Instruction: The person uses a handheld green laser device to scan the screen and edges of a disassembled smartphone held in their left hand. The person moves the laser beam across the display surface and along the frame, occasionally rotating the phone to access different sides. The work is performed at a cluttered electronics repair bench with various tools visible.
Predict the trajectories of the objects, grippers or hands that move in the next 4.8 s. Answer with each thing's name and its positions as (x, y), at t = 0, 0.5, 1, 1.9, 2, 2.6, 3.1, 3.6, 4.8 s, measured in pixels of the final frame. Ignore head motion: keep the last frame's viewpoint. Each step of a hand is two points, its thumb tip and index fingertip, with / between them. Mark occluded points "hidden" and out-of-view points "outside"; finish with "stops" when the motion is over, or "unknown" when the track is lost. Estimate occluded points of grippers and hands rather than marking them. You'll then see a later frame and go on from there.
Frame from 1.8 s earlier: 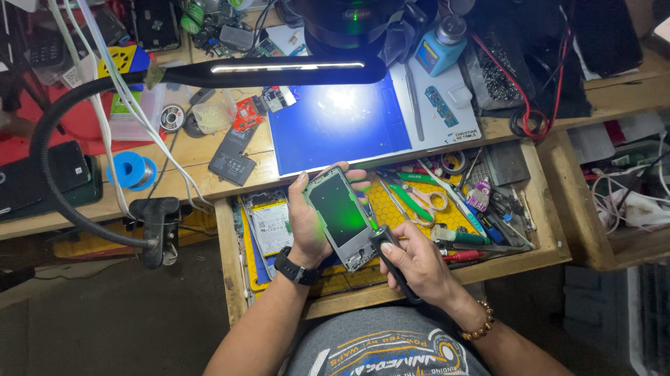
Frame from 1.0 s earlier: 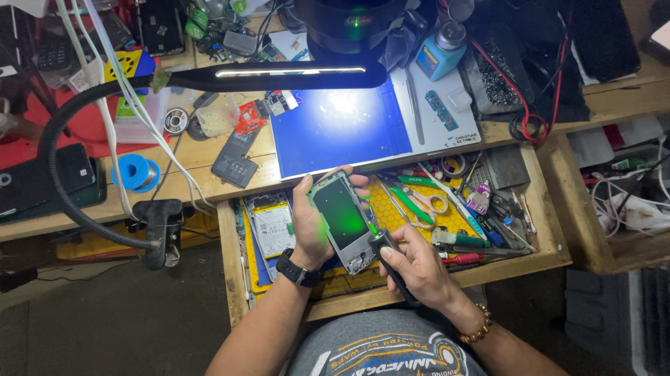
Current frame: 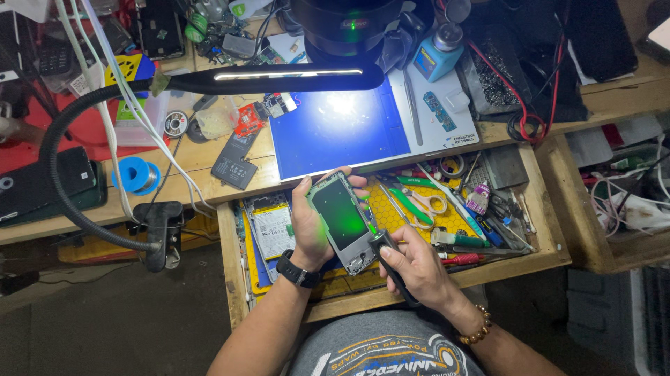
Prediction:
disassembled smartphone frame: (343, 221) (343, 221) (343, 221) (316, 250) (319, 260) (355, 265) stops
black handheld tool with green light: (394, 266) (397, 266) (401, 271) (437, 265) (435, 265) (431, 266) (431, 281) (454, 341) (435, 335)
left hand: (307, 177)/(350, 169) (306, 178)/(350, 169) (304, 177)/(349, 167) (295, 209)/(307, 191) (303, 215)/(306, 200) (352, 226)/(336, 209) (360, 254)/(366, 221) (342, 351)/(350, 324) (292, 347)/(287, 316)
right hand: (385, 250)/(386, 248) (388, 248)/(388, 248) (392, 252)/(392, 253) (438, 250)/(427, 241) (434, 251)/(426, 242) (429, 249)/(419, 244) (420, 279)/(421, 272) (451, 366)/(439, 329) (425, 357)/(421, 323)

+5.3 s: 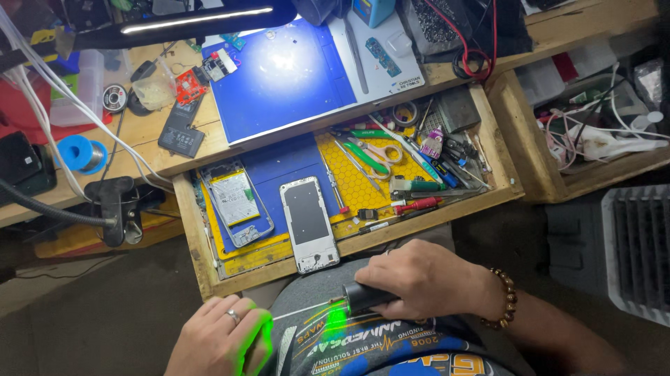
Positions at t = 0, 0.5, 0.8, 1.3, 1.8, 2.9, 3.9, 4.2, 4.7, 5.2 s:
disassembled smartphone frame: (309, 225) (309, 225) (309, 225) (309, 225) (309, 225) (309, 225) (310, 221) (311, 221) (314, 222) (316, 195)
black handheld tool with green light: (377, 295) (373, 305) (372, 304) (381, 285) (379, 293) (391, 307) (410, 235) stops
left hand: (266, 332)/(260, 322) (257, 350)/(251, 340) (248, 346)/(249, 340) (225, 327)/(224, 322) (275, 331)/(281, 309) (269, 338)/(257, 339) (296, 186)/(287, 175) (290, 184)/(282, 173) (285, 192)/(285, 178) (277, 205)/(279, 184)
right hand: (376, 310)/(367, 284) (376, 324)/(358, 291) (376, 322)/(357, 290) (376, 304)/(369, 271) (378, 306)/(369, 278) (391, 324)/(379, 294) (406, 220)/(400, 214) (404, 220)/(399, 215) (403, 222)/(398, 215) (401, 221)/(392, 214)

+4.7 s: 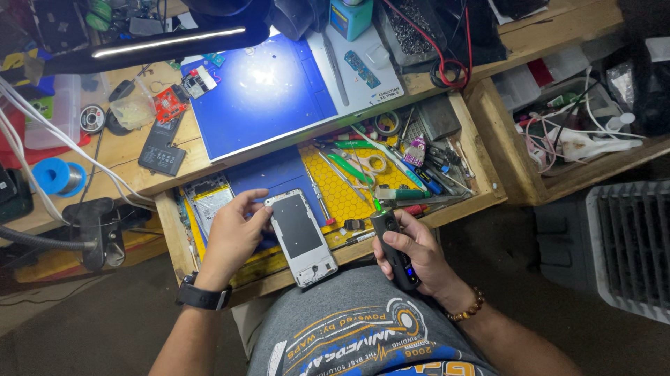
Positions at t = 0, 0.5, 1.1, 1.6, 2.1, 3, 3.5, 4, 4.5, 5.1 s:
disassembled smartphone frame: (300, 237) (301, 210) (308, 216) (305, 250) (285, 239) (272, 239) (276, 238) stops
black handheld tool with green light: (395, 248) (392, 247) (372, 232) (356, 230) (359, 228) (357, 286) (356, 284) (361, 283) (361, 279) (357, 287)
left hand: (270, 210)/(269, 195) (261, 223)/(263, 201) (289, 245)/(286, 216) (255, 213)/(315, 212) (261, 217)/(308, 214) (244, 218)/(291, 210) (247, 219)/(294, 210) (254, 217)/(301, 211) stops
right hand: (388, 234)/(383, 227) (385, 234)/(377, 227) (364, 216)/(357, 210) (346, 216)/(335, 213) (352, 205)/(332, 208) (345, 294)/(336, 277) (338, 290)/(335, 281) (348, 290)/(342, 277) (348, 286)/(343, 272) (336, 297)/(331, 275)

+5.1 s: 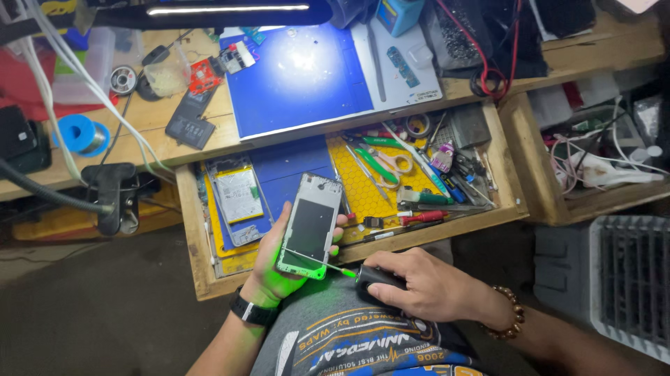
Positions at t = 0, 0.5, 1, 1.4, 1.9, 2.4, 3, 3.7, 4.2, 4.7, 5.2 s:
disassembled smartphone frame: (310, 226) (308, 227) (309, 215) (285, 177) (273, 172) (275, 174) (273, 171) (273, 169) (281, 175) (292, 181) (282, 181)
black handheld tool with green light: (387, 284) (383, 275) (385, 275) (382, 279) (380, 283) (372, 279) (375, 276) (374, 276) (374, 277) (367, 279) (362, 282)
left hand: (284, 201)/(334, 204) (281, 203)/(329, 203) (280, 198)/(321, 194) (243, 167)/(295, 146) (232, 168)/(276, 138) (233, 171)/(275, 142) (232, 168)/(275, 139) (229, 166)/(275, 138) (238, 168)/(285, 139) (253, 177)/(297, 152) (246, 177)/(293, 158)
right hand: (366, 291)/(360, 269) (369, 277)/(360, 271) (373, 279)/(363, 264) (368, 280)/(360, 268) (367, 276)/(359, 272) (359, 271)/(351, 264) (359, 269)/(352, 257) (359, 270)/(352, 260) (357, 270)/(350, 263) (350, 263)/(340, 256) (346, 265)/(336, 259)

